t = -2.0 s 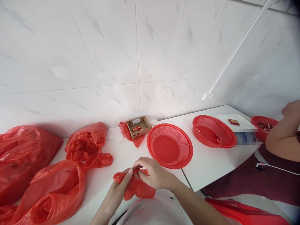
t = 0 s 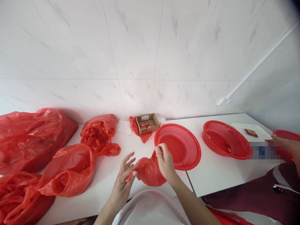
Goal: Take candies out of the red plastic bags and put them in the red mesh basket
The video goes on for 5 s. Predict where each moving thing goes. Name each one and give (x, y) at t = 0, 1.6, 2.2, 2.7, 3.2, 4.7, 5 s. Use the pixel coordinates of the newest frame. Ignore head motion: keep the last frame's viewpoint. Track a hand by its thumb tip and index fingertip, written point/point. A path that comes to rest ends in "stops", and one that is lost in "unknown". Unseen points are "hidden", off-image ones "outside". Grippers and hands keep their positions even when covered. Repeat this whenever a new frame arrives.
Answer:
small red plastic bag with candies: (150, 171) (145, 187) (144, 162) (147, 159) (130, 176) hidden hidden
left hand: (135, 171)/(142, 165) (138, 181)/(136, 188) (117, 162)/(121, 172) (113, 166)/(117, 177) (110, 175)/(119, 178) unknown
right hand: (157, 148)/(156, 152) (155, 182)/(161, 181) (165, 143)/(169, 150) (170, 138)/(174, 144) (141, 172)/(147, 166) (141, 180)/(140, 176) (141, 183)/(141, 179)

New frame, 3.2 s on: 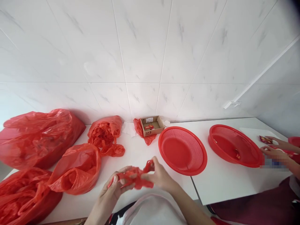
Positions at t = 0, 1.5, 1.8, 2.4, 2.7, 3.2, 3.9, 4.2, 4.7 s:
large open red plastic bag holding small bags: (76, 169) (76, 169) (76, 169) (76, 169) (76, 169) (78, 178) (92, 168) (95, 166) (104, 168)
right hand: (145, 174)/(151, 168) (145, 183)/(144, 179) (145, 185)/(145, 181) (146, 185)/(146, 183) (149, 184)/(148, 182) (154, 183)/(153, 182) (152, 181)/(150, 180) stops

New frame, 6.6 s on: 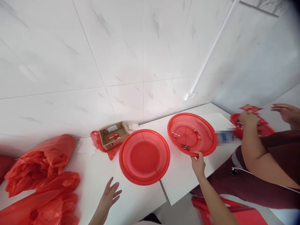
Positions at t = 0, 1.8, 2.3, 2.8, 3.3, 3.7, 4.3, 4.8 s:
red mesh basket: (144, 157) (145, 161) (145, 152) (172, 135) stops
red mesh basket: (192, 134) (188, 150) (188, 150) (188, 150) (192, 134) (101, 165) (140, 155) (148, 156)
right hand: (191, 154)/(195, 152) (164, 171)/(171, 164) (160, 166)/(163, 167) (184, 157)/(183, 157) (191, 153)/(191, 152) (131, 182)/(131, 180) (141, 178)/(144, 176) (121, 203)/(120, 203)

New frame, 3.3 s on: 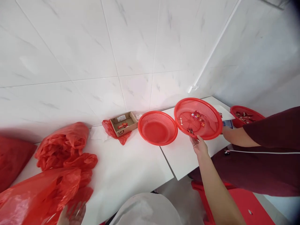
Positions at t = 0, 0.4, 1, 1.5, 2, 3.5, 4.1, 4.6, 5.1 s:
red mesh basket: (198, 119) (124, 141) (152, 137) (158, 139) stops
small red plastic bag: hidden hidden hidden hidden hidden (108, 165) (121, 181) (123, 173) (130, 174)
red and white wrapped candy: (181, 121) (181, 121) (181, 121) (181, 121) (181, 121) (181, 121) (181, 121) (181, 121) (146, 140)
left hand: (72, 206)/(75, 203) (67, 201)/(77, 197) (67, 205)/(72, 202) (66, 196)/(68, 196) (74, 198)/(66, 193) (91, 175)/(94, 171) (97, 181)/(96, 169) (101, 174)/(93, 161) (111, 176)/(113, 169)
right hand: (196, 135)/(196, 135) (150, 154)/(148, 154) (155, 155)/(156, 154) (139, 173)/(138, 174) (135, 175)/(135, 178) (113, 168)/(113, 170) (137, 168)/(142, 173) (131, 183)/(123, 171) (147, 141)/(144, 137)

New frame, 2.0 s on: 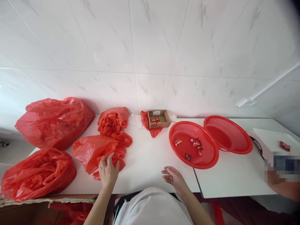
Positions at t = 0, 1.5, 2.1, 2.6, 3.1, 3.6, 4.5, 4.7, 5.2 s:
small red plastic bag: hidden (152, 147) (154, 165) (158, 160) (163, 163) (158, 158) (150, 149) stops
red and white wrapped candy: (178, 142) (178, 142) (178, 142) (178, 142) (179, 139) (179, 133) (158, 144) stops
dark red wrapped candy: (188, 157) (188, 157) (188, 157) (188, 157) hidden hidden (186, 155) (187, 149) (161, 145)
left hand: (119, 161)/(114, 154) (138, 149)/(138, 147) (135, 156)/(135, 146) (144, 152)/(139, 139) (148, 157)/(148, 153) unknown
right hand: (168, 167)/(165, 169) (157, 151)/(156, 153) (171, 161)/(174, 168) (161, 171)/(156, 158) (180, 140)/(177, 136) (178, 135)/(175, 135) (185, 156)/(186, 150) (187, 146)/(185, 145) (165, 142)/(163, 140)

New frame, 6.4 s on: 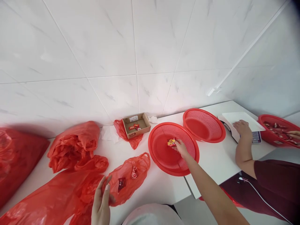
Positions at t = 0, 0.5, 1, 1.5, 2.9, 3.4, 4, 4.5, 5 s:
small red plastic bag: (128, 178) (125, 184) (125, 189) (127, 186) (119, 194) (122, 191) (121, 192) (132, 185) (128, 185)
pink and yellow candy packet: (172, 142) (137, 168) (105, 208) stops
small red and orange wrapped candy: (184, 154) (184, 154) (184, 154) hidden (126, 184) hidden hidden hidden hidden
left hand: (109, 185)/(107, 177) (108, 190)/(105, 179) (105, 195)/(101, 182) (105, 189)/(102, 178) (95, 193)/(94, 182) (96, 196)/(93, 185) (88, 197)/(85, 184) (101, 193)/(99, 180) (110, 190)/(109, 179)
right hand: (174, 142)/(173, 141) (142, 163)/(141, 160) (145, 160)/(141, 158) unknown

